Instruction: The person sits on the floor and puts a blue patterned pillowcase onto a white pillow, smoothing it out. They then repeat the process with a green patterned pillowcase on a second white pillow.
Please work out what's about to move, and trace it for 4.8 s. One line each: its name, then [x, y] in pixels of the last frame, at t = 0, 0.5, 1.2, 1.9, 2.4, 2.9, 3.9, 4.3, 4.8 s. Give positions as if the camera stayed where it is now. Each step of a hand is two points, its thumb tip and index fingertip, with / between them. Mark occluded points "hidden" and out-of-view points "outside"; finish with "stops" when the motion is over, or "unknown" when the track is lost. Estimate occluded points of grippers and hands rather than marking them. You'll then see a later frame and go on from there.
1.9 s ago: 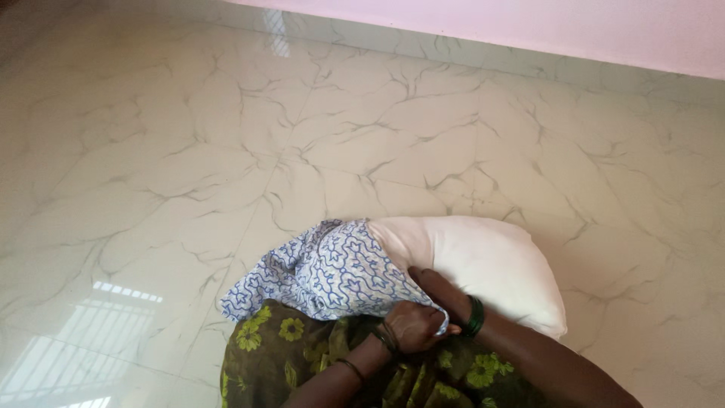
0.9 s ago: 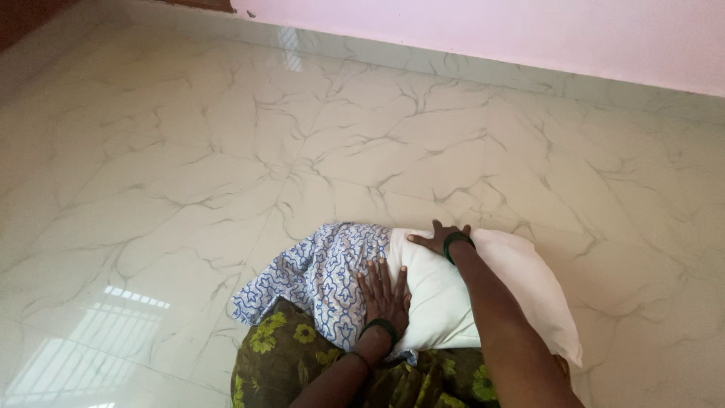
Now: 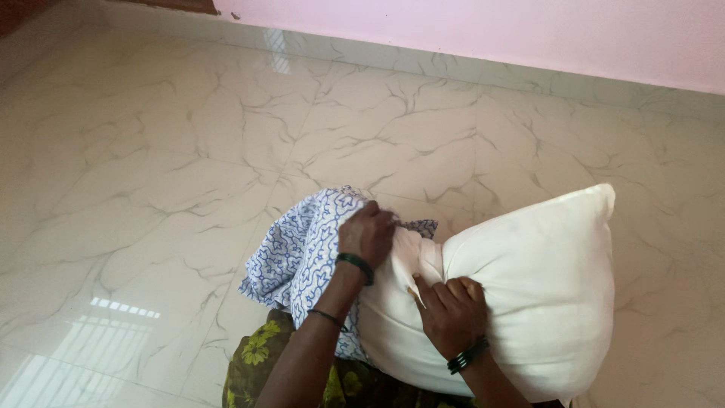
blue patterned pillowcase: [306, 255] [349, 257] [340, 254] [342, 220] [357, 217] [354, 255] [327, 228] [323, 236] [369, 243]
white pillow: [498, 295] [498, 283] [466, 272] [468, 252] [478, 305] [495, 310] [445, 327] [467, 338] [476, 337]
left hand: [394, 224]/[392, 223] [433, 274]/[438, 260] [374, 310]/[368, 304] [371, 268]/[359, 263] [372, 270]/[364, 288] [448, 339]/[429, 346] [392, 257]/[379, 236] [406, 244]/[399, 244] [466, 298]/[466, 293]
right hand: [415, 294]/[416, 276] [416, 295]/[420, 264] [439, 317]/[418, 277] [434, 248]/[409, 214] [402, 283]/[396, 247] [387, 283]/[388, 268] [416, 290]/[427, 269] [400, 339]/[404, 298] [433, 283]/[437, 280]

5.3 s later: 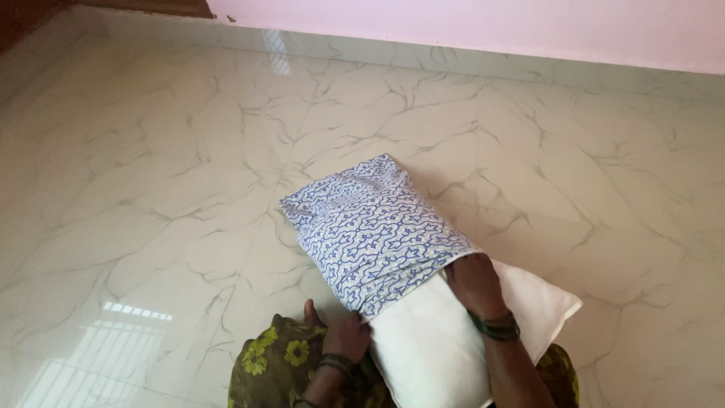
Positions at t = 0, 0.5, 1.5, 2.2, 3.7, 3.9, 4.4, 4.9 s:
blue patterned pillowcase: [374, 235] [377, 221] [336, 239] [306, 245] [275, 266] [303, 289] [321, 235] [376, 208]
white pillow: [459, 329] [471, 312] [439, 292] [410, 285] [409, 328] [452, 333] [430, 309] [414, 292]
left hand: [367, 327]/[360, 316] [369, 294]/[366, 292] [401, 313]/[388, 326] [377, 317]/[361, 318] [373, 286]/[370, 288] [410, 349]/[408, 346] [479, 337]/[495, 313] [379, 301]/[353, 275]
right hand: [445, 263]/[456, 242] [415, 388]/[396, 332] [394, 304]/[395, 282] [435, 248]/[446, 252] [411, 358]/[416, 323] [410, 364]/[419, 328] [430, 298]/[440, 276] [442, 272]/[443, 265]

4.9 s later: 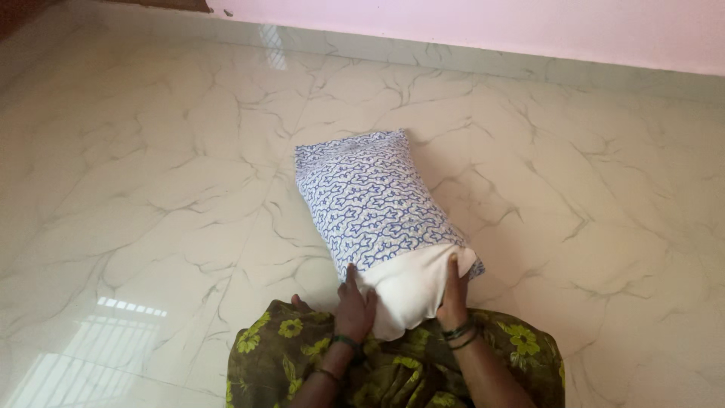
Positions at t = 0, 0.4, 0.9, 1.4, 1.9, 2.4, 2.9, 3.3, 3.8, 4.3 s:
blue patterned pillowcase: [372, 201] [370, 192] [372, 187] [370, 193] [349, 212] [322, 209] [316, 206] [334, 198] [373, 186] [390, 187]
white pillow: [408, 283] [412, 270] [412, 260] [426, 263] [437, 262] [377, 279] [338, 273] [322, 266] [337, 248] [390, 258]
left hand: [373, 291]/[348, 266] [360, 284]/[346, 265] [357, 264]/[361, 278] [385, 277]/[374, 292] [400, 305]/[389, 319] [363, 277]/[356, 261] [372, 274]/[373, 247] [368, 252]/[369, 236] [404, 244]/[396, 225] [350, 261]/[338, 247]
right hand: [435, 263]/[436, 257] [412, 288]/[413, 284] [434, 287]/[431, 289] [413, 289]/[406, 256] [356, 266]/[356, 244] [405, 258]/[414, 246] [401, 253]/[389, 254] [388, 267]/[383, 276] [448, 246]/[444, 259] [429, 255]/[440, 241]

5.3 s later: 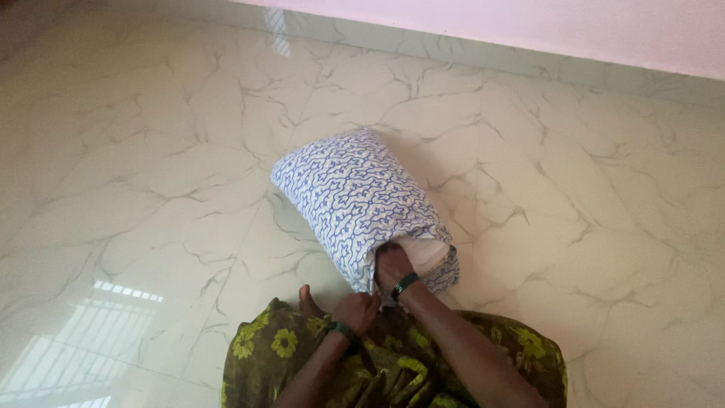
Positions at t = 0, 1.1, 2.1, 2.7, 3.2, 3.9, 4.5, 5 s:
blue patterned pillowcase: [357, 204] [347, 200] [332, 207] [343, 213] [372, 227] [376, 226] [372, 229] [380, 222]
white pillow: [419, 253] [418, 226] [421, 214] [439, 208] [461, 210] [465, 213] [460, 213] [471, 206]
left hand: [380, 294]/[369, 310] [404, 333]/[391, 343] [372, 267]/[369, 255] [333, 241]/[332, 233] [360, 243]/[339, 218] [358, 252]/[342, 221] [358, 257]/[342, 227] [286, 220]/[279, 222]
right hand: [374, 267]/[370, 254] [355, 268]/[347, 241] [406, 247]/[409, 243] [432, 245]/[432, 245] [462, 254]/[465, 246] [486, 206]/[496, 194] [462, 175]/[462, 162] [456, 247]/[476, 243]

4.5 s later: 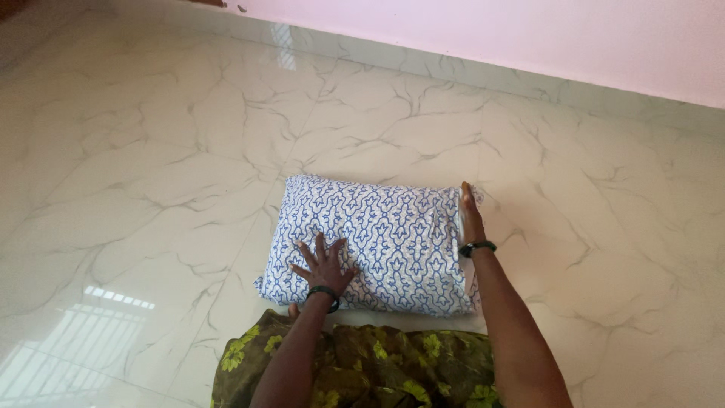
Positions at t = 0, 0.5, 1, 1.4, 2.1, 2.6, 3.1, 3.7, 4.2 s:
blue patterned pillowcase: [372, 245] [380, 237] [382, 237] [374, 240] [336, 244] [332, 245] [342, 244] [263, 250] [311, 266]
white pillow: [461, 232] [472, 226] [477, 225] [477, 231] [442, 248] [433, 250] [445, 264] [430, 278] [418, 288]
left hand: [356, 273]/[341, 241] [284, 232]/[277, 234] [286, 254]/[280, 264] [258, 237]/[256, 247] [423, 268]/[410, 251] [409, 250]/[403, 244] [427, 301]/[432, 283] [460, 310]/[469, 290] [412, 250]/[410, 245]
right hand: [465, 194]/[464, 181] [456, 267]/[476, 263] [475, 255]/[475, 266] [492, 257]/[486, 267] [425, 272]/[445, 264] [419, 268]/[425, 270] [400, 282]/[397, 270] [413, 265]/[410, 251] [435, 246]/[438, 233]

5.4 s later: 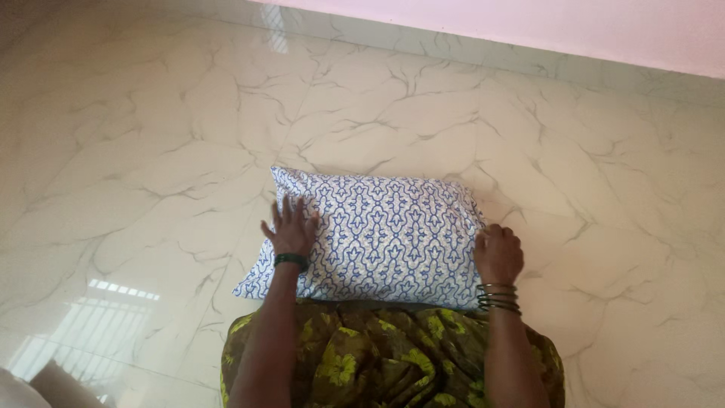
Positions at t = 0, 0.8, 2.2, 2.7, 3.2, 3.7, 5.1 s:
blue patterned pillowcase: [374, 240] [374, 243] [389, 250] [389, 250] [383, 247] [390, 249] [389, 220]
left hand: [316, 215]/[300, 198] [353, 218]/[330, 196] [341, 209]/[336, 194] [356, 228]/[351, 207] [432, 251]/[427, 225] [407, 224]/[395, 201] [280, 223]/[287, 239]
right hand: [475, 235]/[484, 232] [410, 218]/[434, 202] [461, 219]/[471, 207] [367, 224]/[385, 201] [444, 235]/[471, 223] [445, 235]/[472, 225] [490, 239]/[486, 253]

